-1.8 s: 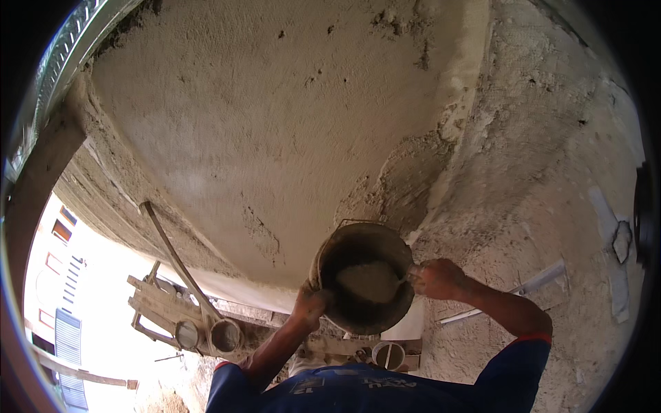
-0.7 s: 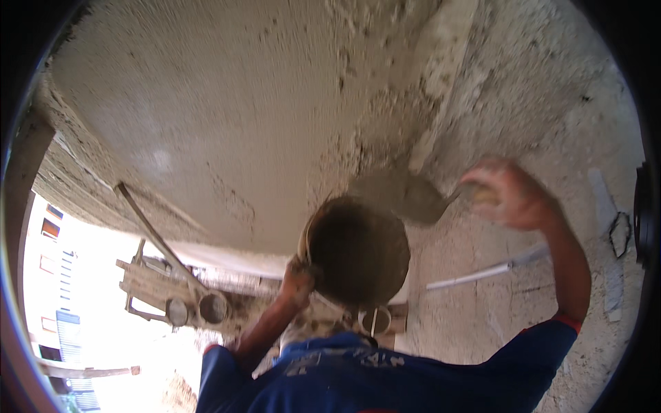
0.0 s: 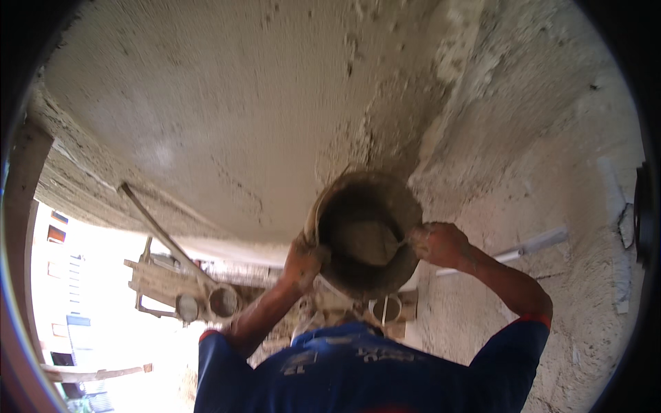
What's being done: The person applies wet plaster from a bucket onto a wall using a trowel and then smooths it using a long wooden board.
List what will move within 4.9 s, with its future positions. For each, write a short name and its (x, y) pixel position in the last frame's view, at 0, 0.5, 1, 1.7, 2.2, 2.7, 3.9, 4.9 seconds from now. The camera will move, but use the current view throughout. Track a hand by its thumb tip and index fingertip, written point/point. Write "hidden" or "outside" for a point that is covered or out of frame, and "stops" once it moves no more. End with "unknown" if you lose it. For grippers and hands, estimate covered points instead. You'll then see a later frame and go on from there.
plaster-coated white bucket: (364, 235) (348, 234) (348, 239) (358, 234) (319, 229) (296, 244) (317, 231) (299, 238)
wooden-handled trowel: (386, 243) (410, 153) hidden (374, 251) (351, 226) (308, 102) (341, 233) hidden
left hand: (328, 250)/(332, 243) (309, 259)/(313, 253) (312, 263)/(316, 264) (327, 252)/(327, 248) (288, 256)/(286, 241) (269, 270)/(276, 274) (285, 255)/(284, 250) (269, 266)/(271, 263)
right hand: (420, 249)/(413, 234) (507, 147)/(501, 103) unknown

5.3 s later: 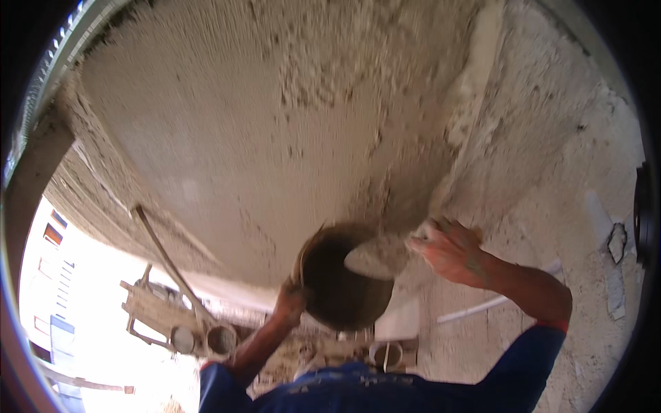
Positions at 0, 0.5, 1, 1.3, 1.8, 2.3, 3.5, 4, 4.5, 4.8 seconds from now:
plaster-coated white bucket: (344, 276) (347, 271) (336, 267) (327, 267) (330, 273) (344, 281) (251, 295) (232, 326) (281, 321) (307, 315)
wooden-handled trowel: (396, 253) (367, 289) (369, 245) (396, 165) (531, 35) (382, 266) (277, 289) (241, 197) (305, 314) (333, 310)
left hand: (304, 288)/(311, 289) (321, 278)/(323, 267) (297, 300)/(297, 296) (288, 292)/(294, 290) (299, 293)/(299, 286) (318, 293)/(314, 273) (242, 321)/(236, 302) (230, 348)/(220, 339) (280, 343)/(270, 333) (308, 330)/(293, 317)
right hand: (427, 253)/(426, 241) (385, 292)/(378, 282) (410, 244)/(411, 223) (483, 155)/(472, 113) (556, 76)/(559, 66) (408, 264)/(404, 257) (304, 287)/(294, 272) (260, 209)/(263, 190) (317, 306)/(318, 297) (339, 307)/(338, 304)

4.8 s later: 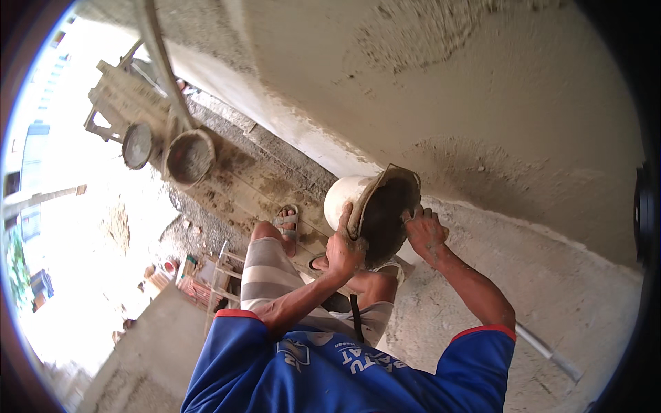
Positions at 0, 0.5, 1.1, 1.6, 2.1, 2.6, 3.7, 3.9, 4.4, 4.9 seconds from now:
plaster-coated white bucket: (376, 215) (358, 201) (344, 205) (352, 213) (372, 213) (359, 205) (329, 207) (343, 204) (350, 196) (326, 192)
wooden-handled trowel: (402, 218) (365, 212) (374, 228) (443, 240) (388, 221) (361, 212) (391, 200) (368, 206) (348, 210) (348, 202)
left hand: (360, 240)/(347, 202) (333, 220)/(332, 200) (306, 225)/(320, 214) (319, 221)/(326, 217) (356, 218)/(361, 201) (337, 218)/(341, 203) (309, 225)/(310, 215) (324, 216)/(323, 200) (334, 210)/(330, 189) (300, 223)/(303, 213)
right hand: (415, 222)/(415, 216) (377, 229)/(381, 218) (393, 244)/(398, 233) (456, 259)/(463, 249) (393, 234)/(395, 230) (368, 229)/(373, 219) (407, 222)/(408, 211) (377, 219)/(375, 211) (353, 219)/(355, 210) (370, 220)/(371, 207)

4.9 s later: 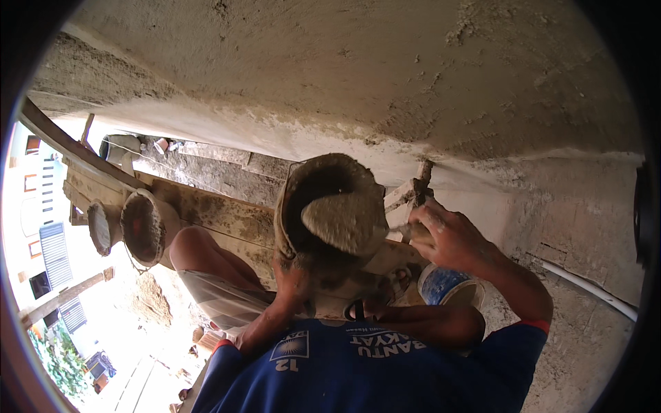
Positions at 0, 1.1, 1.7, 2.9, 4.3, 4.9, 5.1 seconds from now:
plaster-coated white bucket: (330, 212) (331, 198) (316, 194) (294, 204) (213, 217) (280, 201) (290, 204)
wooden-handled trowel: (365, 224) (369, 192) (339, 194) (334, 181) (357, 108) (316, 181) (329, 205)
left hand: (305, 274)/(305, 257) (317, 240)/(295, 199) (295, 242)/(280, 214) (277, 249)/(257, 227) (213, 262)/(198, 253) (272, 242)/(250, 217) (283, 245)/(258, 215)
right hand: (416, 244)/(412, 219) (387, 205)/(379, 194) (375, 207)/(369, 189) (367, 192)/(357, 180) (384, 128)/(381, 112) (334, 182)/(328, 175) (340, 215)/(333, 205)

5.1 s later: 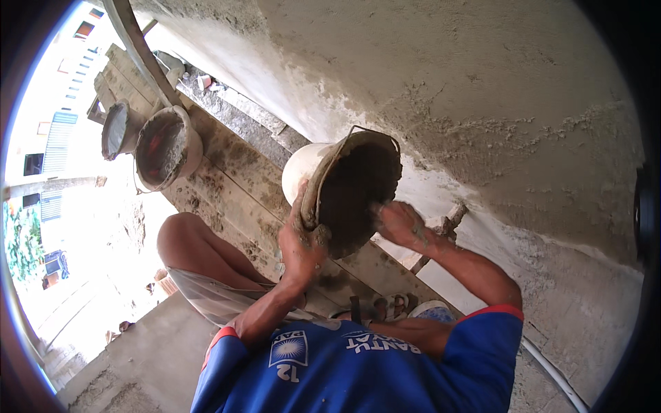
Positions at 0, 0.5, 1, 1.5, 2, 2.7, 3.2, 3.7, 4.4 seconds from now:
plaster-coated white bucket: (343, 191) (305, 167) (237, 171) (319, 180) (363, 183) (324, 173) (313, 178) (300, 149) (281, 143)
wooden-handled trowel: (371, 208) (348, 180) (392, 135) (376, 179) (395, 201) (411, 223) (575, 157) (334, 138) (324, 151)
left hand: (317, 229)/(304, 188) (276, 218)/(258, 194) (221, 218)/(208, 204) (290, 221)/(276, 194) (339, 235)/(329, 184) (290, 222)/(272, 200) (269, 212)/(262, 180) (257, 158)/(261, 127) (252, 157)/(249, 114)
right hand: (378, 221)/(374, 209) (386, 202)/(381, 180) (420, 151)/(420, 137) (406, 207)/(399, 189) (397, 212)/(394, 203) (471, 248)/(469, 214) (576, 192)/(584, 149) (353, 164)/(344, 148) (333, 160)/(333, 157)

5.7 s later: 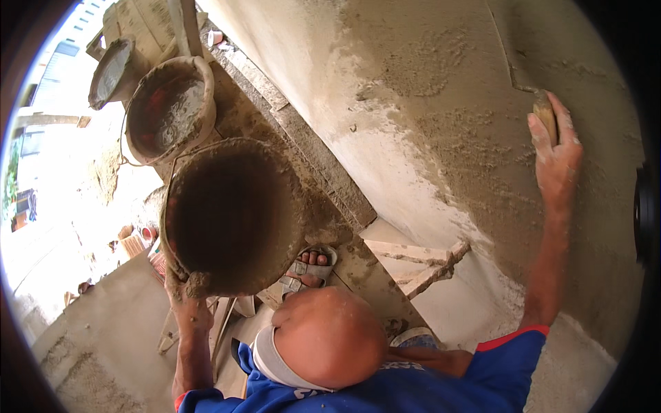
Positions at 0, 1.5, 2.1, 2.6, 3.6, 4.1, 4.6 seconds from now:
plaster-coated white bucket: (234, 217) (350, 150) (315, 158) (290, 165) (343, 139) (366, 160) (358, 133)
wooden-handled trowel: (516, 81) (364, 186) (388, 150) (389, 247) (365, 141) (380, 179) (395, 134)
left hand: (207, 270)/(186, 240) (315, 220)/(308, 171) (276, 204)/(260, 176) (254, 213)/(238, 191) (299, 190)/(287, 156) (319, 192)/(311, 160) (321, 190)/(304, 140)
right hand: (529, 120)/(526, 107) (360, 195)/(361, 187) (426, 195)/(432, 167) (502, 256)/(506, 212) (385, 182)/(378, 153) (404, 204)/(395, 180) (418, 157)/(412, 141)

